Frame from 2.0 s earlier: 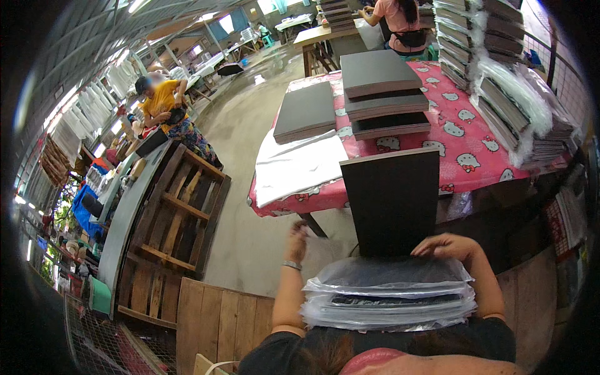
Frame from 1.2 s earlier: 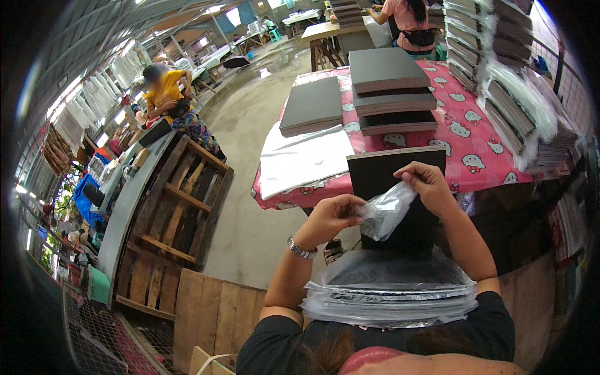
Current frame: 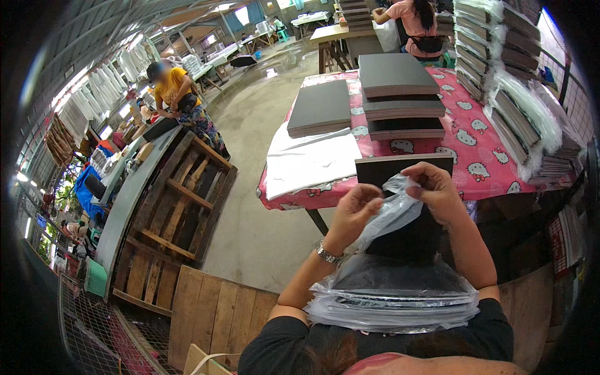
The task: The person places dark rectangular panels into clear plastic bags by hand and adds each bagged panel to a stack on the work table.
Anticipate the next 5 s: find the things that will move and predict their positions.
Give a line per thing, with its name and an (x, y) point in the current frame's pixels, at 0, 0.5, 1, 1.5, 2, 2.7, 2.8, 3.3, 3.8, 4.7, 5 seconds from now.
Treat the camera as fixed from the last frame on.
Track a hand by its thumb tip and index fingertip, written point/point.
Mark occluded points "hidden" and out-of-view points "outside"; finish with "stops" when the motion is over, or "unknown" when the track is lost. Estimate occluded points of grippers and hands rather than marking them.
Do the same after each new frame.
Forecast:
clear plastic bag: (389, 212) (392, 210) (383, 206) (394, 210) (378, 217) (377, 223) (383, 235) (424, 219) (431, 197) (398, 254) (400, 253)
black and white panel: (403, 204) (403, 204) (403, 204) (403, 204) (403, 204) (403, 204) (403, 204) (403, 204) (420, 205) (397, 258) (399, 257)
left hand: (380, 202)/(379, 193) (388, 212)/(384, 216) (336, 210)/(329, 211) (349, 208)/(350, 215) (333, 213)/(338, 213) (318, 208)/(319, 198) (335, 231)/(346, 215) (348, 262)/(353, 260) (344, 184)/(348, 180) (355, 246)/(358, 251) (346, 281)/(345, 282)
right hand: (406, 192)/(401, 177) (399, 196)/(395, 182) (429, 169)/(429, 180) (443, 169)/(440, 176) (426, 190)/(425, 198) (427, 218)/(426, 223) (427, 220)/(425, 221) (469, 178)/(462, 176) (463, 189)/(456, 156) (449, 255)/(442, 247) (443, 265)/(439, 263)

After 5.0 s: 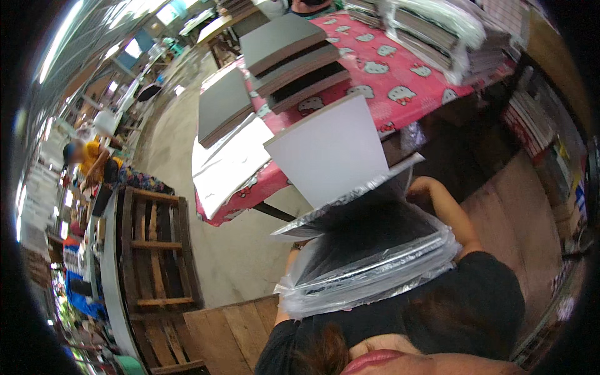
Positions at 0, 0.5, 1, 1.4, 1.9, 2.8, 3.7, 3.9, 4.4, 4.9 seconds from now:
clear plastic bag: (354, 206) (356, 241) stops
black and white panel: (356, 210) (358, 242) stops
bunch of plastic bags: (230, 164) (220, 176) (209, 157) (206, 170) (233, 135) (330, 113) (282, 164) (301, 174) (282, 203) (317, 188)
left hand: (326, 255)/(326, 256) (229, 191)/(226, 189) (171, 158)/(170, 161) (154, 152)/(153, 151) (223, 102)/(225, 96) (229, 129)/(228, 119) (207, 167)/(213, 159) (237, 156)/(244, 147) (284, 153)/(300, 155) (278, 166)/(286, 155)
right hand: (404, 193)/(399, 192) (366, 212)/(361, 208) (303, 149)/(292, 142) (326, 225)/(307, 219) (234, 81)/(225, 57) (316, 60)/(267, 43) (290, 93)/(292, 86) (299, 117)/(293, 115) (286, 203)/(296, 200) (305, 166)/(298, 152)

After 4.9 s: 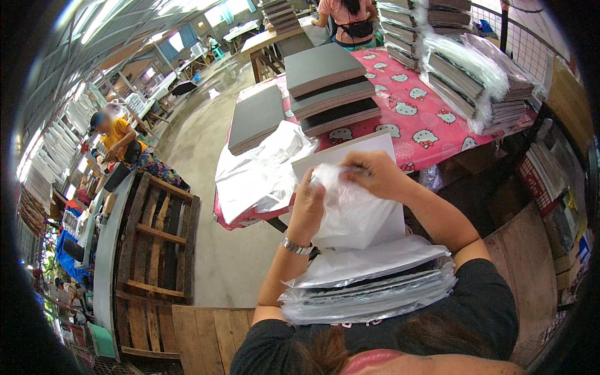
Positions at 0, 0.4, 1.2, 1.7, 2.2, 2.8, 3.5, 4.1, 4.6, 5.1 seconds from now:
bunch of plastic bags: (349, 204) (347, 204) (353, 202) (341, 203) (348, 209) (304, 207) (284, 229) (251, 233) (300, 241) (298, 223)
clear plastic bag: hidden hidden hidden hidden hidden (375, 218) (348, 232) (346, 234) (364, 213) (364, 189)
left hand: (321, 176)/(329, 170) (323, 182)/(321, 172) (313, 170)/(327, 168) (318, 181)/(300, 173) (326, 189)/(310, 166) (289, 198)/(297, 188) (288, 235)/(301, 233) (248, 238)/(267, 227) (281, 243)/(293, 237) (294, 181)/(288, 164)
right hand: (342, 183)/(340, 170) (346, 171)/(344, 162) (353, 166)/(358, 169) (349, 170)/(351, 171) (346, 178)/(343, 170) (333, 211)/(343, 219) (371, 216)/(365, 219) (383, 213)/(386, 219) (396, 194)/(393, 194) (394, 158)/(387, 140)

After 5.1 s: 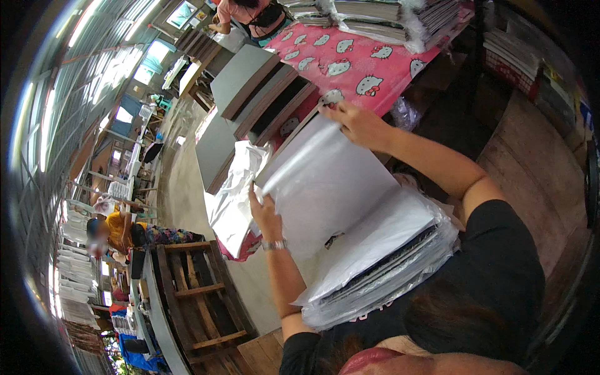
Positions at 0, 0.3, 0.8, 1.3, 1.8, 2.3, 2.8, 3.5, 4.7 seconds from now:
bunch of plastic bags: (291, 230) (275, 259) (281, 248) (288, 234) (298, 205) (268, 235) (325, 257) (300, 220) (277, 232)
black and white panel: (326, 178) (363, 229) (360, 236) (381, 226) (381, 226) (381, 226) (381, 226) (381, 226) hidden
clear plastic bag: (319, 178) (342, 214) (357, 238) (379, 229) (379, 229) (379, 229) (379, 229) (379, 229) hidden
black and white panel: hidden (320, 164) (320, 164) (320, 164) (320, 164) (320, 164) (320, 164) (345, 181) (349, 218)
clear plastic bag: hidden hidden hidden hidden (317, 200) (312, 232) (353, 199) (305, 158) (342, 221)
left hand: (267, 195)/(254, 183) (275, 249)/(274, 245) (327, 250)/(325, 247) (285, 234)/(269, 212) (277, 195)/(267, 195) (251, 232)/(260, 220) (329, 264)/(330, 254) (259, 197)/(253, 188) (286, 228)/(283, 222)
right hand: (343, 125)/(326, 112) (377, 168)/(360, 153) (401, 178)/(399, 177) (332, 213)/(308, 186) (291, 164)/(294, 164) (361, 241)/(355, 242) (358, 128)/(353, 139) (333, 117)/(316, 103) (369, 182)/(357, 187)

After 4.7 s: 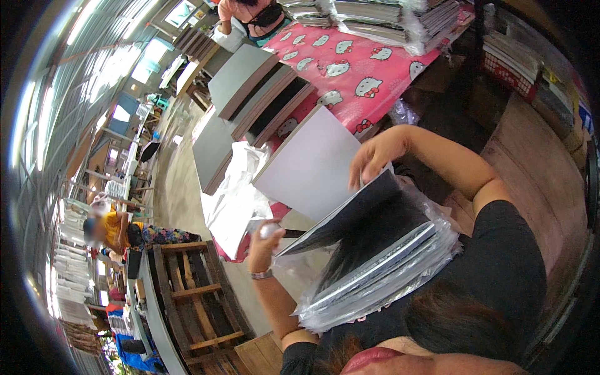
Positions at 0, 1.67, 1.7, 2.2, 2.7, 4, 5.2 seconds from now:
bunch of plastic bags: (274, 234) (296, 208) (296, 207) (296, 215) (259, 261) (281, 229) (271, 245)
black and white panel: (347, 220) (352, 242) (352, 242) (352, 242) (352, 242) (352, 242) hidden
clear plastic bag: (339, 223) (349, 242) (349, 242) (349, 242) (349, 242) (349, 242) hidden
black and white panel: (311, 161) (311, 161) (311, 161) (311, 161) (311, 161) (331, 191) (363, 241)
clear plastic bag: hidden hidden hidden (294, 232) (301, 237) (318, 187) (360, 243)
left hand: (283, 231)/(280, 224) (278, 197)/(268, 190) (276, 197)/(268, 193) (278, 204)/(277, 193) (306, 262)/(305, 245) (268, 220)/(260, 206) (271, 236)/(258, 217)
right hand: (367, 184)/(354, 189) (285, 175)/(290, 168) (288, 174)/(294, 166) (291, 193)/(287, 194) (351, 186)/(351, 190) (354, 136)/(333, 124) (312, 212)/(287, 184)

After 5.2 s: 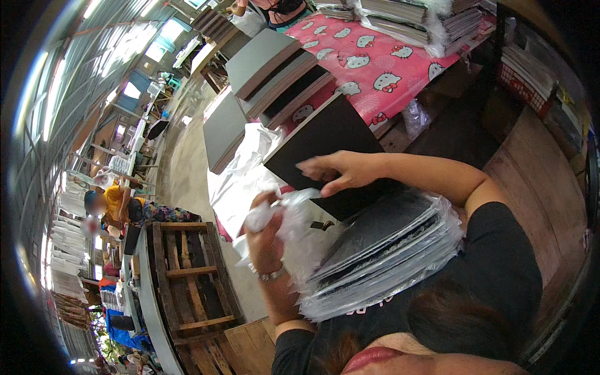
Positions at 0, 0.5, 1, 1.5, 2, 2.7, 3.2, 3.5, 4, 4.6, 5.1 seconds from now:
bunch of plastic bags: (279, 223) (304, 189) (303, 188) (282, 205) (307, 249) (302, 235) (313, 203) (289, 242) (286, 230) (282, 208) (290, 179)
black and white panel: (328, 150) (328, 150) (328, 150) (328, 150) (328, 150) (328, 150) (345, 164) (355, 196) (358, 203) (361, 225) (361, 225)
clear plastic bag: hidden (327, 184) (332, 183) (318, 210) (354, 197) (339, 178) (315, 150) (334, 181) (355, 200) (358, 222) (358, 222)
left hand: (281, 214)/(270, 194) (287, 176)/(274, 175) (295, 176)/(272, 165) (264, 192)/(273, 191) (309, 249)/(314, 235) (303, 243)/(311, 226) (276, 180)/(261, 168) (273, 222)/(269, 215) (337, 244)/(338, 242) (275, 202)/(259, 176) (271, 167)/(262, 158)
right hand: (324, 195)/(302, 165) (306, 154)/(293, 134) (308, 153)/(296, 145) (322, 198)/(328, 201) (361, 127)/(350, 133) (371, 118)/(357, 118) (356, 112)/(340, 96) (389, 145)/(373, 133) (412, 184)/(405, 185) (299, 199)/(270, 153) (293, 160)/(283, 129)

